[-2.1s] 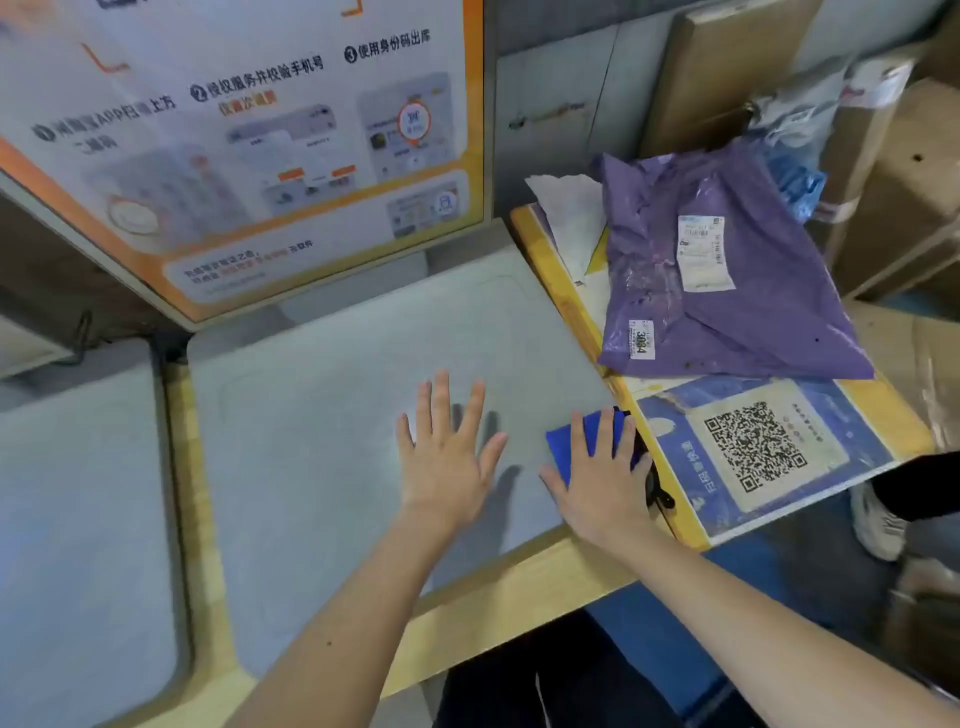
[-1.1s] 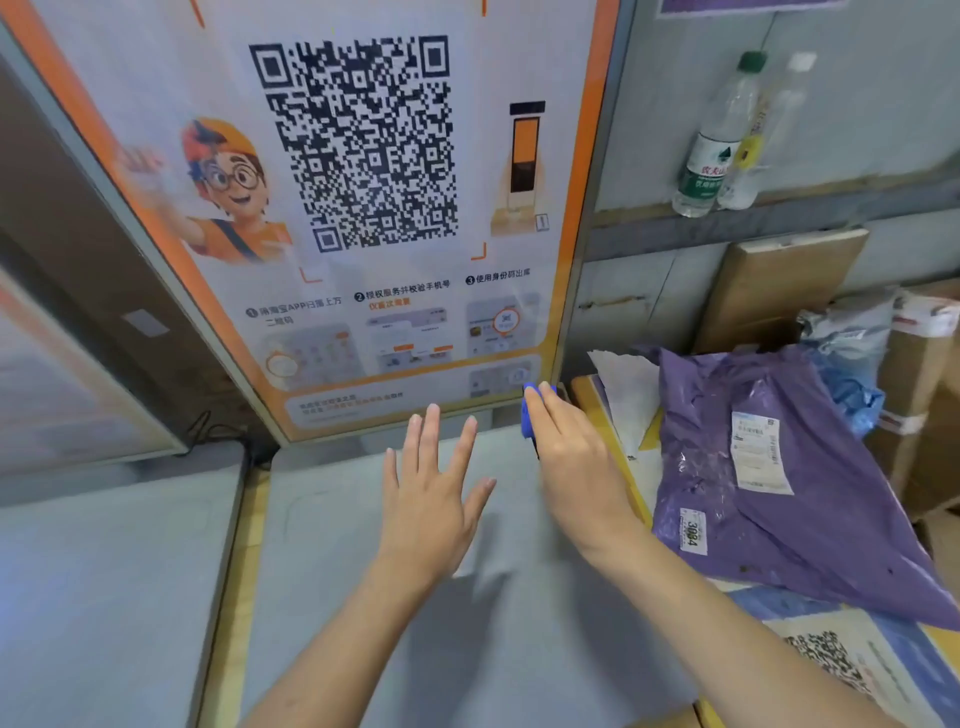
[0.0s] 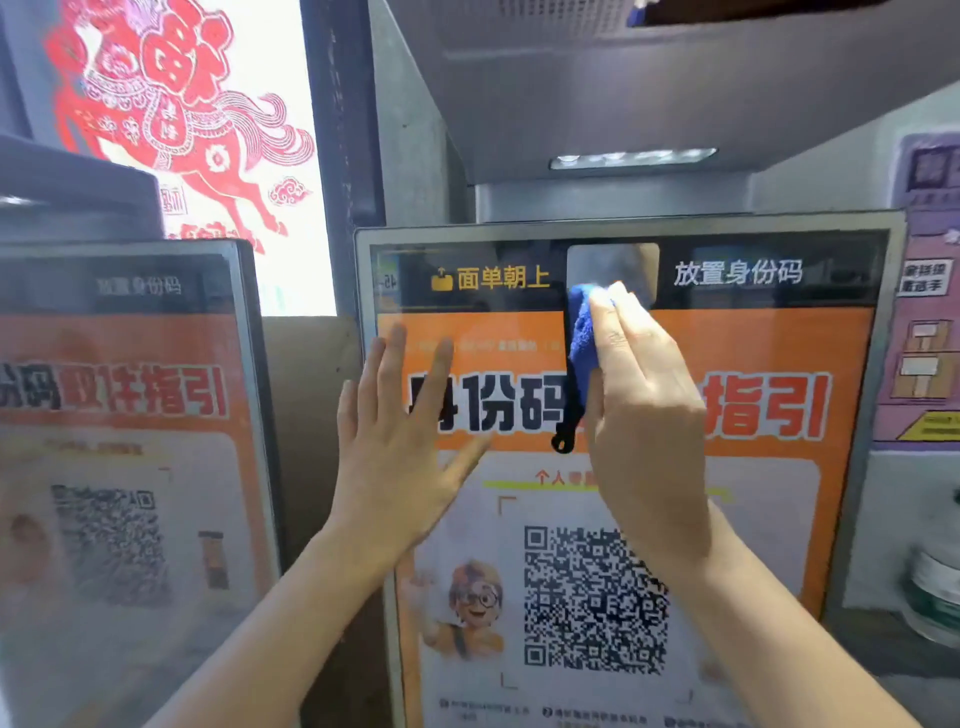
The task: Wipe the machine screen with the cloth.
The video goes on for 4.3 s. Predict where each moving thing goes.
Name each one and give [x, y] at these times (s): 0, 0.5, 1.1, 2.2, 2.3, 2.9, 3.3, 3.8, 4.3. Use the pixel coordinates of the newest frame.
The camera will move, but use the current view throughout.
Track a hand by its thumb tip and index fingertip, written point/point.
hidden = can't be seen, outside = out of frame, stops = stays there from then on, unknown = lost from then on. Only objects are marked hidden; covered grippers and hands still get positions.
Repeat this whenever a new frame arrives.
blue cloth with black trim: [588, 342] [438, 269] [443, 324] hidden hidden [650, 268] [693, 270] [757, 246] [790, 258]
left hand: [490, 435]/[443, 333] [437, 370]/[371, 221] [453, 390]/[413, 216] [504, 380]/[453, 220] [519, 378]/[456, 219] [555, 398]/[508, 214] [555, 387]/[509, 214] [563, 382]/[511, 212] [572, 375]/[510, 213]
right hand: [611, 350]/[615, 296] [448, 296]/[423, 260] [472, 354]/[418, 324] unknown

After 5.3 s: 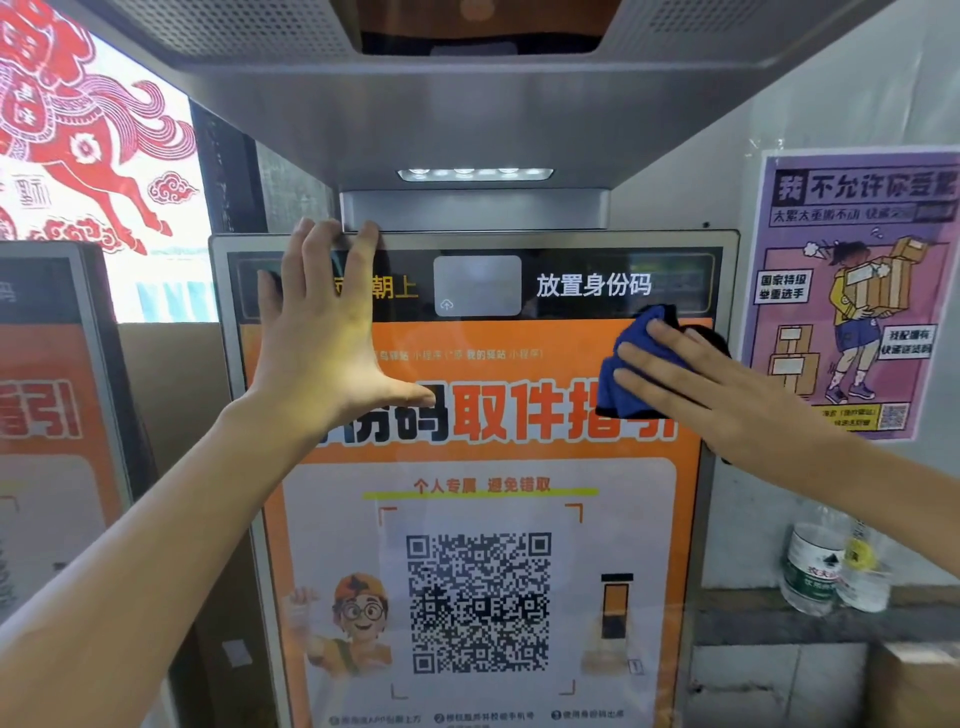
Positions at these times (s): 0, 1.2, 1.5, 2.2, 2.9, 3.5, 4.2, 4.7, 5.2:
blue cloth with black trim: [650, 365] [450, 375] [404, 352] [309, 358] [277, 435] [355, 396] [421, 438] [480, 478] [513, 481]
left hand: [441, 385]/[373, 221] [355, 423]/[313, 231] [345, 433]/[307, 240] [299, 468]/[237, 285] [284, 488]/[221, 305] [305, 505]/[262, 326] [331, 509]/[300, 340] [368, 515]/[335, 347] [395, 529]/[365, 361]
right hand: [708, 399]/[626, 354] [481, 386]/[429, 370] [438, 368]/[387, 350] [335, 384]/[271, 349] [292, 471]/[241, 437] [379, 426]/[337, 394] [449, 460]/[396, 443] [505, 495]/[458, 478] [542, 492]/[495, 474]

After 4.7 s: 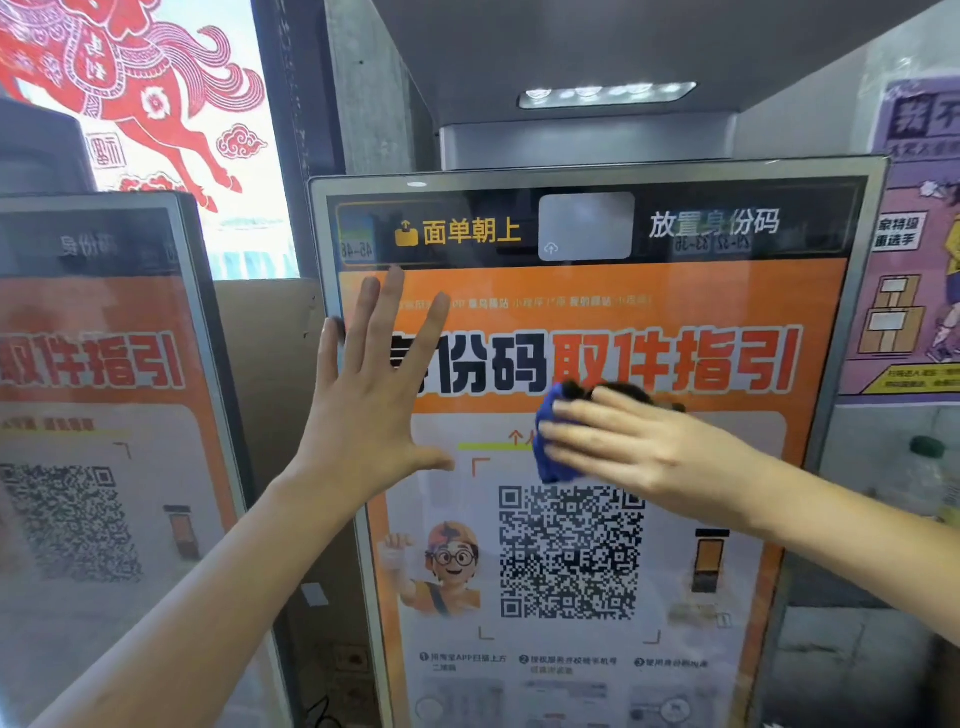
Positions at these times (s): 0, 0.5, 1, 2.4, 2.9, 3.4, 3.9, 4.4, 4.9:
blue cloth with black trim: [576, 431] [611, 434] [669, 393] [771, 387] [770, 398] [721, 408] [668, 415] [613, 432] [573, 432]
left hand: [463, 466]/[432, 295] [492, 479]/[462, 309] [518, 490]/[504, 321] [611, 522]/[593, 348] [613, 530]/[588, 357] [549, 532]/[511, 364] [503, 522]/[462, 361] [466, 517]/[421, 364] [435, 519]/[395, 371]
right hand: [601, 448]/[553, 430] [641, 445]/[592, 426] [705, 412]/[651, 388] [819, 416]/[757, 382] [822, 440]/[760, 389] [749, 442]/[696, 407] [696, 444]/[644, 410] [647, 453]/[593, 427] [602, 456]/[551, 430]

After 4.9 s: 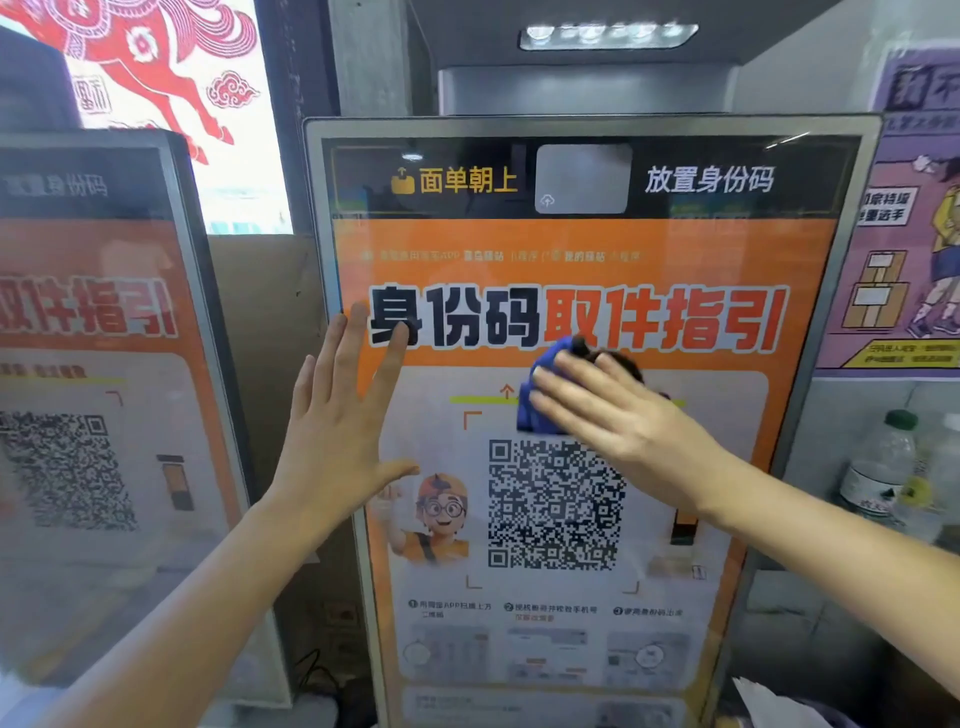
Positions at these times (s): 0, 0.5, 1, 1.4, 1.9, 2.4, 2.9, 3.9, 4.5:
blue cloth with black trim: [564, 387] [490, 414] [417, 425] [381, 431] [381, 457] [398, 480] [430, 465] [560, 395] [595, 389]
left hand: [427, 469]/[390, 321] [402, 479]/[371, 332] [375, 482]/[334, 341] [363, 483]/[328, 347] [357, 491]/[327, 353] [363, 498]/[324, 353] [386, 495]/[350, 356] [439, 493]/[425, 370] [504, 505]/[488, 372]
right hand: [591, 411]/[543, 384] [511, 439]/[462, 411] [442, 451]/[395, 420] [405, 460]/[359, 429] [405, 485]/[357, 457] [408, 511]/[378, 478] [450, 485]/[414, 463] [592, 415]/[541, 390] [629, 410]/[582, 380]

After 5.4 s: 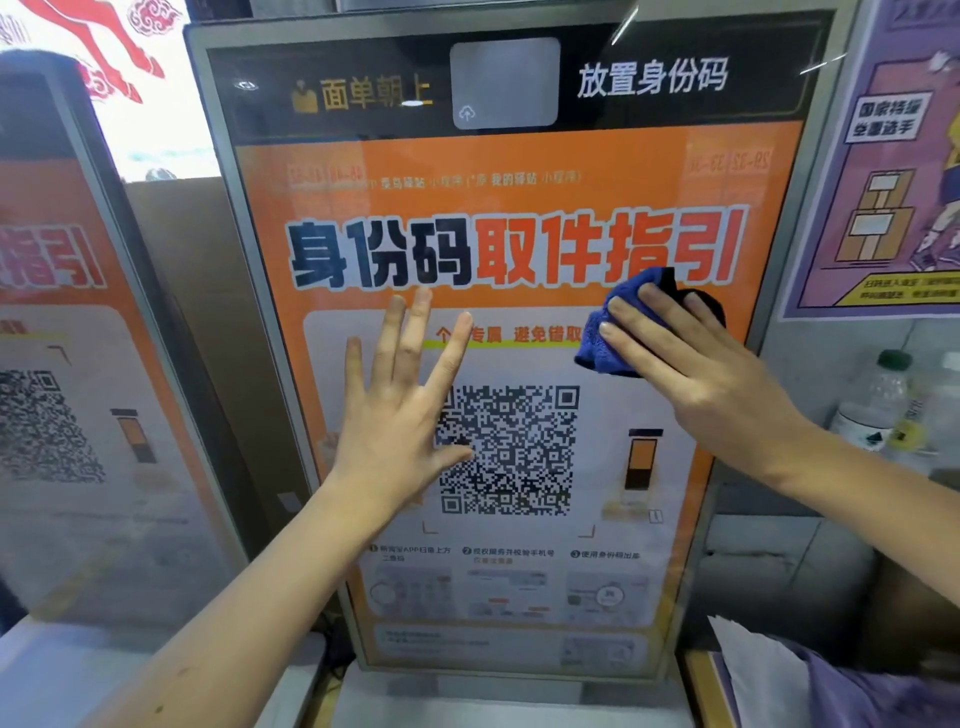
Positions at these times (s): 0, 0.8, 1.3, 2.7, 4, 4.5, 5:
blue cloth with black trim: [638, 323] [665, 411] [673, 418] [604, 438] [508, 360] [469, 369] [414, 378]
left hand: [477, 456]/[453, 315] [532, 455]/[497, 326] [543, 453]/[511, 331] [488, 477]/[460, 362] [402, 493]/[357, 385] [384, 511]/[349, 404] [359, 520]/[322, 412]
right hand: [676, 346]/[620, 315] [708, 425]/[639, 405] [728, 438]/[653, 411] [640, 459]/[582, 439] [537, 381]/[494, 347] [493, 390]/[451, 358] [436, 399]/[393, 366]

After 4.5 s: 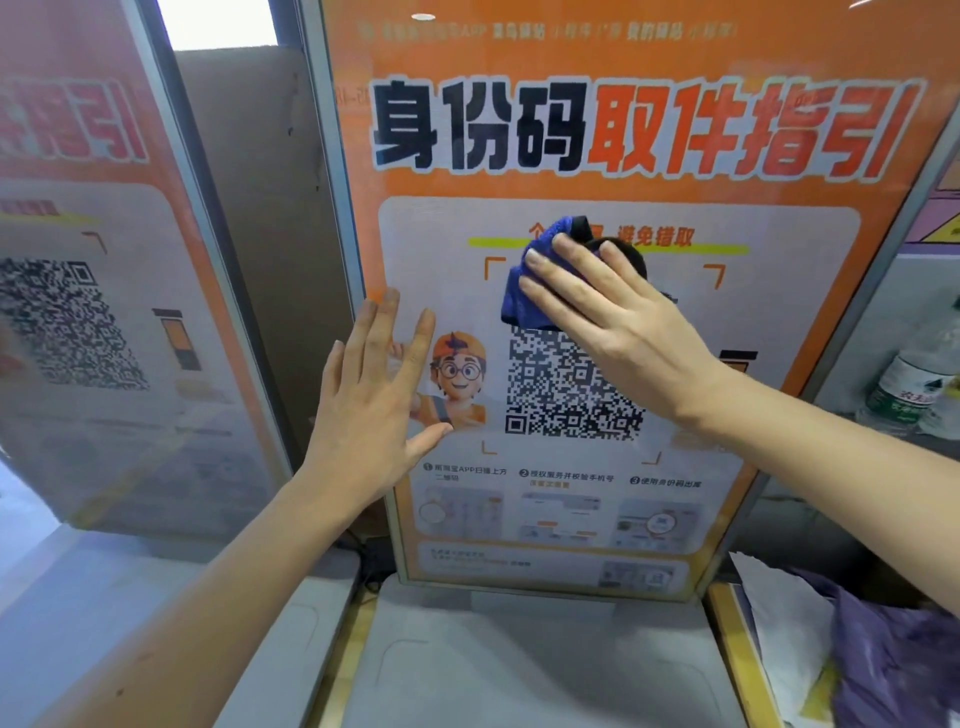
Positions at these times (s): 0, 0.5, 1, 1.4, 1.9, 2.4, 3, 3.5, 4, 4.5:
blue cloth with black trim: [559, 275] [497, 283] [441, 295] [417, 301] [404, 310] [430, 324] [470, 336] [531, 370] [593, 354] [631, 373]
left hand: [450, 426]/[421, 311] [423, 435]/[391, 318] [406, 443]/[375, 329] [390, 438]/[352, 330] [382, 433]/[341, 325] [382, 444]/[353, 332] [436, 430]/[406, 317] [461, 430]/[437, 319] [493, 436]/[482, 327] [522, 446]/[520, 342]
right hand: [585, 298]/[541, 262] [519, 307]/[475, 268] [458, 324]/[419, 284] [434, 329]/[393, 293] [424, 340]/[380, 296] [431, 355]/[410, 317] [487, 362]/[452, 324] [552, 395]/[512, 365] [625, 380]/[577, 349] [662, 396]/[614, 367]

